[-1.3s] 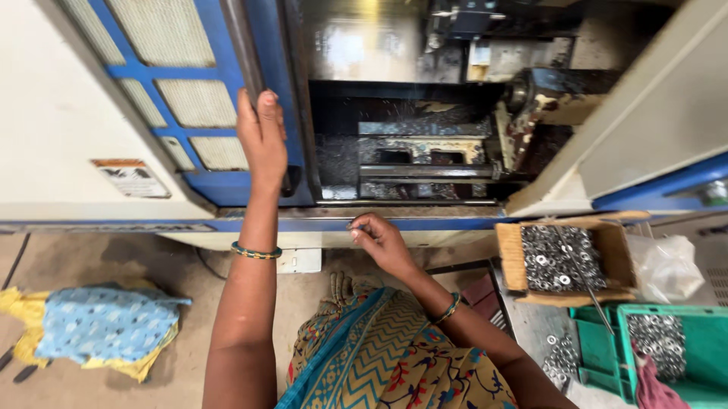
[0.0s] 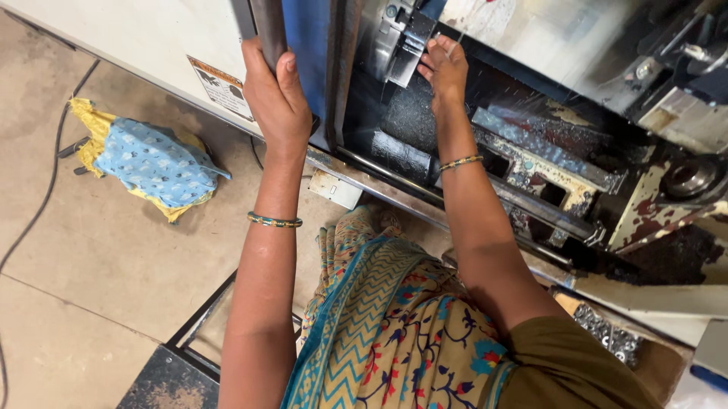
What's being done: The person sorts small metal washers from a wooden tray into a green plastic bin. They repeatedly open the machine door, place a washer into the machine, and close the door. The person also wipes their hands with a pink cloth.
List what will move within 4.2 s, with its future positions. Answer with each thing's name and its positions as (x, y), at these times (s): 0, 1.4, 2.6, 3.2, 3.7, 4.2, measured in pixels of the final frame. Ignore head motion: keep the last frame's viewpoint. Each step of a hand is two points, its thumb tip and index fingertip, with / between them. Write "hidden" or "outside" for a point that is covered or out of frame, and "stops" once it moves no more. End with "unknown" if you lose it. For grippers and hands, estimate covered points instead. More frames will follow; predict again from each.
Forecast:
blue sliding machine door with grid window: (298, 59) (274, 56) (268, 57) (256, 48) stops
small metal washer: hidden (444, 84) (430, 63) (424, 68) (420, 70) (420, 75)
left hand: (287, 54)/(279, 46) (258, 57)/(254, 59) (250, 61)/(242, 61) (225, 63)/(226, 64) (219, 66)/(220, 68) (219, 71)/(219, 69)
right hand: (431, 42)/(433, 39) (450, 58)/(445, 62) (432, 61)/(434, 52) (425, 68)/(424, 67) (421, 68)/(420, 69) (421, 73)/(421, 73)

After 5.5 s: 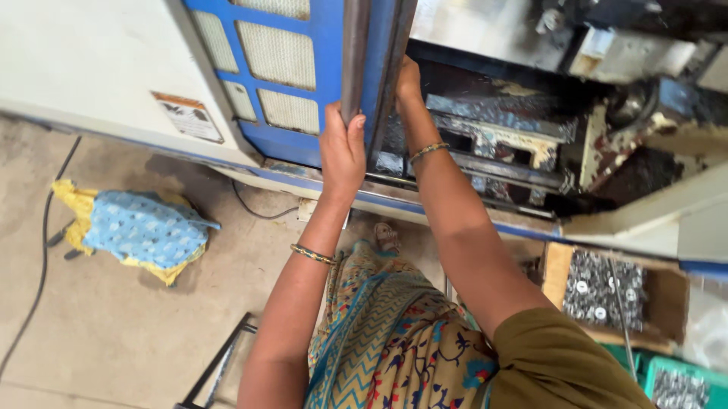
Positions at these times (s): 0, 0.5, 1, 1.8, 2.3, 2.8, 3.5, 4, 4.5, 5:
blue sliding machine door with grid window: (284, 74) (290, 62) (445, 119) (610, 172) (663, 182) stops
small shiny metal washer: hidden hidden hidden hidden (617, 362) (633, 374) (619, 362) (618, 354) (629, 354) (630, 342)
left hand: (358, 116)/(352, 106) (431, 140)/(423, 125) (549, 178)/(543, 163) (660, 222)/(649, 213) (614, 350)/(636, 333) (642, 401)/(647, 389) (626, 384)/(635, 377) (616, 350)/(610, 350) (622, 345)/(616, 353) (623, 330)/(611, 340)
right hand: (391, 50)/(378, 56) (545, 169)/(549, 153) outside outside (638, 357)/(635, 341) (642, 365)/(626, 345) (626, 358)/(607, 340) (620, 381)/(636, 360) (641, 373)/(636, 365) (645, 360)/(639, 354)

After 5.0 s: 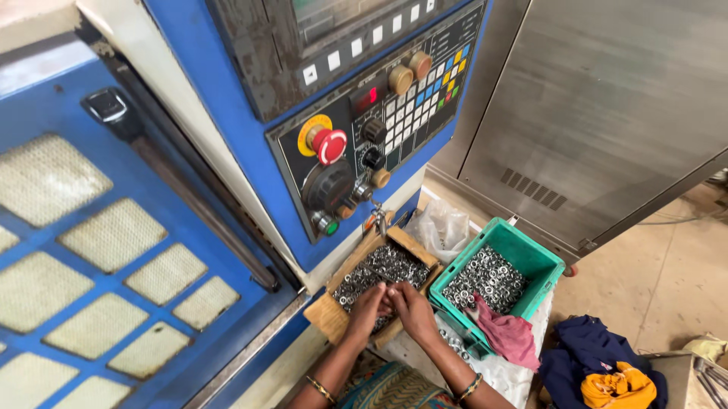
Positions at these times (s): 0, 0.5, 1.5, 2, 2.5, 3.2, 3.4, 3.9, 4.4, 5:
small shiny metal washer: (387, 289) (382, 286) (382, 287) (381, 278) (408, 286) (454, 303) hidden hidden hidden hidden
left hand: (381, 287)/(389, 297) (377, 283)/(388, 291) (375, 285)/(387, 290) (369, 276)/(380, 282) (397, 281)/(405, 287) (377, 279)/(380, 273) (369, 277)/(374, 261) (373, 282)/(374, 259) (370, 273)/(370, 264) (370, 269)/(372, 270)
right hand: (393, 292)/(394, 290) (390, 288)/(389, 284) (392, 291)/(388, 280) (386, 280)/(387, 269) (405, 289)/(408, 278) (450, 307)/(453, 298) (396, 278)/(395, 267) (375, 279)/(377, 261) (376, 278)/(383, 269) (379, 281)/(384, 273)

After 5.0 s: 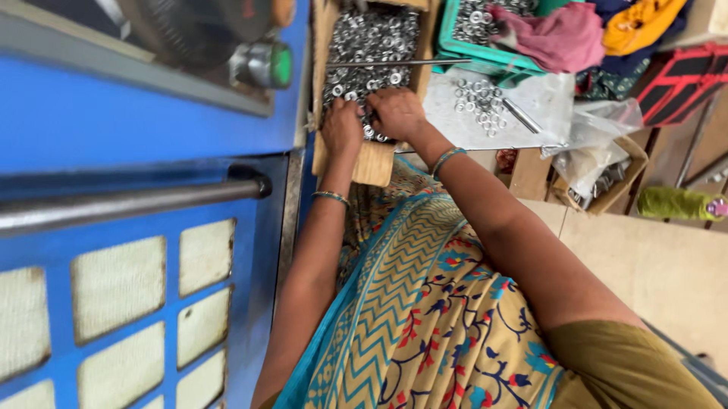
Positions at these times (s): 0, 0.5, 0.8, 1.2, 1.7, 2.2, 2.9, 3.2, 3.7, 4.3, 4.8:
left hand: (354, 111)/(357, 112) (358, 119)/(362, 113) (357, 118)/(356, 111) (357, 110)/(352, 105) (363, 113)/(355, 108) (364, 112)/(357, 106) (363, 112)/(359, 106) (362, 113)/(357, 108) (366, 111)/(357, 109) stops
right hand: (376, 122)/(375, 108) (376, 113)/(374, 104) (374, 109)/(372, 103) (380, 109)/(368, 98) (375, 103)/(373, 97) (376, 104)/(376, 97) (373, 104)/(370, 99) (372, 107)/(375, 102) (373, 100)/(373, 97) (378, 104)/(381, 99) (378, 103)/(376, 97)

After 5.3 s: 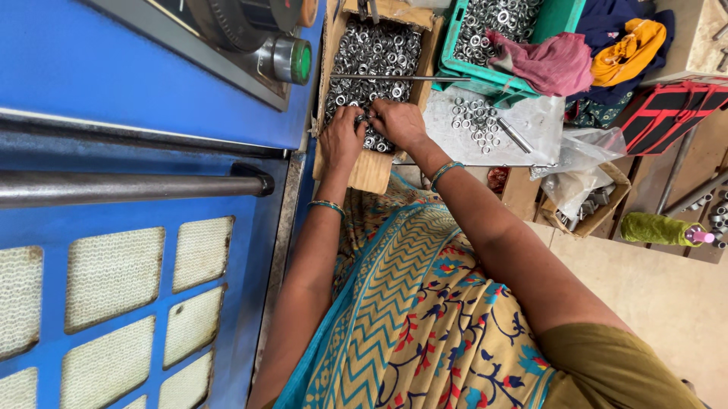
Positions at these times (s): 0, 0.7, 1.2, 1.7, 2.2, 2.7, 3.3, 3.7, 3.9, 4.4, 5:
left hand: (365, 123)/(358, 112) (362, 123)/(359, 115) (362, 125)/(358, 118) (362, 125)/(359, 118) (362, 125)/(358, 121) (363, 128)/(361, 123) (361, 133)/(358, 131) (354, 127)/(351, 130) (355, 125)/(351, 127) (354, 123)/(353, 125) (363, 134)/(360, 136)

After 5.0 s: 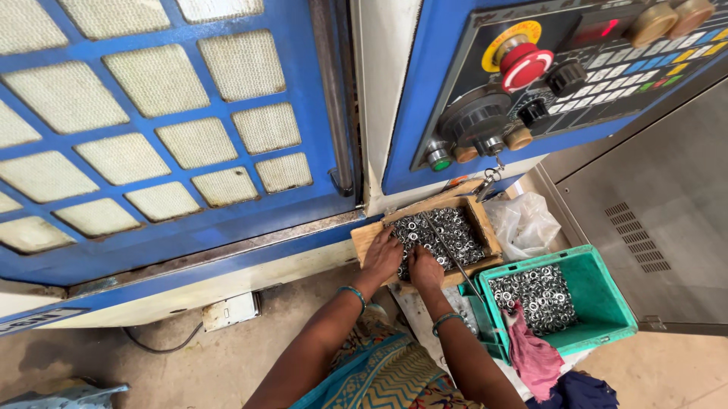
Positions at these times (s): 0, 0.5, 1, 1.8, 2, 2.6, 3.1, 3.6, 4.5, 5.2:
left hand: (400, 250)/(398, 250) (400, 260)/(397, 251) (401, 261)/(397, 254) stops

